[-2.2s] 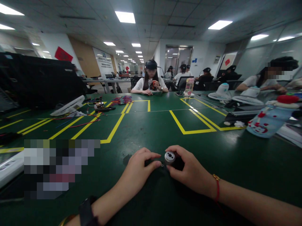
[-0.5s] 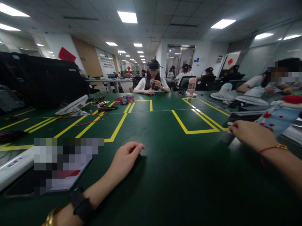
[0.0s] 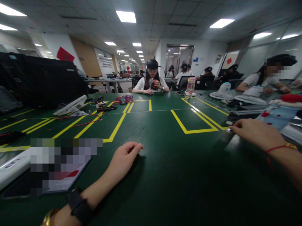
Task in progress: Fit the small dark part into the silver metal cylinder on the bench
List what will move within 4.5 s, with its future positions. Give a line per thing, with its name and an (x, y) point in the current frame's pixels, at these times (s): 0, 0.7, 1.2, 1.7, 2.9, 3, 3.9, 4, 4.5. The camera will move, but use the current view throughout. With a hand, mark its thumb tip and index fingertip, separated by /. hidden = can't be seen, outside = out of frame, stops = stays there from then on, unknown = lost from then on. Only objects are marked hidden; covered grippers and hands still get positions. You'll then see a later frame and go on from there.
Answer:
silver metal cylinder: (227, 136) (227, 136) (216, 131) (169, 160) (179, 155) (192, 143) (223, 136) stops
left hand: (142, 144)/(143, 149) (142, 144)/(143, 149) (143, 145)/(143, 149) (143, 144)/(144, 149) (164, 165)/(162, 155) (152, 153)/(152, 149) (139, 141)/(141, 148) stops
right hand: (229, 126)/(234, 129) (228, 125)/(236, 129) (218, 129)/(221, 127) (175, 168)/(167, 155) (179, 159)/(177, 145) (190, 147)/(190, 138) (182, 157)/(175, 159) (194, 140)/(187, 140) (224, 128)/(224, 130)

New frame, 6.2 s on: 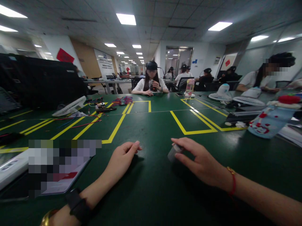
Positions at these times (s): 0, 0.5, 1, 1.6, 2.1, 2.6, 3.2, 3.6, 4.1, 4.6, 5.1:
silver metal cylinder: (175, 153) (167, 161) (173, 160) (215, 132) (222, 137) (222, 137) (222, 137) (222, 137) (222, 137) (185, 145) (168, 158)
small dark ring-shaped part: hidden (166, 155) (166, 166) (164, 166) hidden hidden hidden hidden hidden hidden (167, 152)
left hand: (140, 142)/(141, 150) (163, 155)/(169, 155) (166, 166)/(165, 165) (139, 142)/(139, 143) (138, 143)/(138, 145) (138, 144)/(139, 146) (139, 144)/(139, 147) (139, 144)/(139, 147) (139, 145)/(140, 147) (140, 145)/(140, 148) (165, 157)/(169, 152)
right hand: (179, 155)/(171, 140) (170, 173)/(167, 144) (173, 167)/(169, 155) (210, 134)/(214, 130) (170, 168)/(161, 161) (225, 126)/(230, 129) (223, 129)/(226, 130) (224, 129)/(228, 129) unknown

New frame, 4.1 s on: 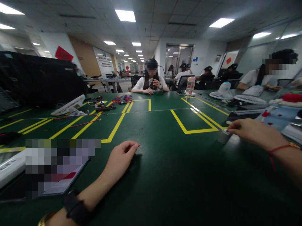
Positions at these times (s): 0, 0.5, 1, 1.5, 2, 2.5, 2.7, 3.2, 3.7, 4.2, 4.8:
silver metal cylinder: (224, 137) (186, 145) (169, 158) (172, 157) (208, 134) (218, 135) (218, 135) (218, 135) (217, 136) (175, 154) (167, 161)
small dark ring-shaped part: hidden hidden (168, 152) (166, 164) (165, 165) hidden hidden hidden hidden hidden (166, 153)
left hand: (139, 144)/(140, 147) (140, 145)/(140, 147) (166, 157)/(169, 152) (165, 164)/(167, 161) (142, 142)/(143, 143) (137, 141)/(140, 143) (137, 141)/(140, 142) (136, 140)/(140, 142) (137, 140)/(140, 143) (137, 140)/(141, 143) (165, 151)/(167, 149)

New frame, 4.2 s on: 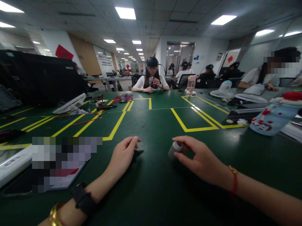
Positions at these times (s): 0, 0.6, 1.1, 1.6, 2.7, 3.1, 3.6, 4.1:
silver metal cylinder: (175, 150) (167, 157) (179, 151) hidden (216, 135) (216, 135) (171, 154) (168, 157)
small dark ring-shaped part: hidden (166, 150) (165, 162) (165, 162) hidden hidden hidden (168, 151)
left hand: (138, 137)/(141, 140) (165, 148)/(167, 146) (161, 158)/(164, 151) (137, 139)/(138, 139) (137, 140)/(139, 141) (137, 140)/(139, 141) (138, 140)/(139, 141) (166, 152)/(170, 153)
right hand: (178, 153)/(173, 141) (169, 166)/(166, 148) (180, 154)/(179, 144) (201, 132)/(206, 122) (218, 126)/(220, 126) (217, 128)/(219, 127) (178, 156)/(169, 145) (170, 168)/(167, 141)

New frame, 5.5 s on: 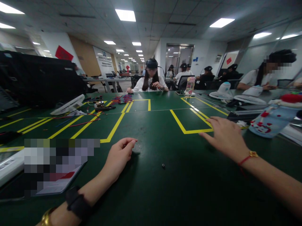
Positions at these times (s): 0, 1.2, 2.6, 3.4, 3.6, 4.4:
silver metal cylinder: hidden (220, 136) (220, 136) (168, 163) (168, 163) (172, 160)
small dark ring-shaped part: (163, 166) hidden hidden hidden (168, 156) (166, 166)
left hand: (137, 141)/(138, 141) (138, 143)/(139, 144) (139, 144)/(140, 144) (140, 144)/(141, 144) (142, 145)/(144, 145) (165, 166)/(167, 164)
right hand: (202, 134)/(205, 123) (223, 128)/(223, 130) (223, 128)/(226, 129) (176, 168)/(166, 155) (171, 175)/(165, 152) (173, 169)/(171, 157)

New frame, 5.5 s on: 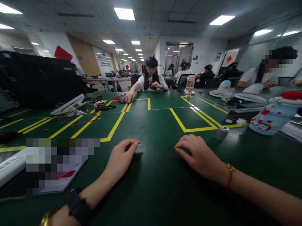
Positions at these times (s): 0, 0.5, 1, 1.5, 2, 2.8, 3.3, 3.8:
silver metal cylinder: (222, 133) (222, 133) (222, 133) (222, 133) (193, 134) (170, 157) (181, 148) hidden
small dark ring-shaped part: hidden hidden hidden hidden hidden (164, 147) (164, 163) (164, 163)
left hand: (138, 143)/(140, 143) (138, 142)/(140, 143) (138, 143)/(140, 144) (138, 143)/(141, 144) (139, 142)/(141, 144) (162, 149)/(165, 148) (157, 155)/(158, 148) (138, 141)/(138, 140)
right hand: (178, 151)/(176, 151) (227, 123)/(230, 125) (226, 124)/(230, 124) (226, 126)/(229, 127) (198, 136)/(194, 127) (172, 166)/(167, 147) (181, 151)/(181, 141) (200, 130)/(205, 118)

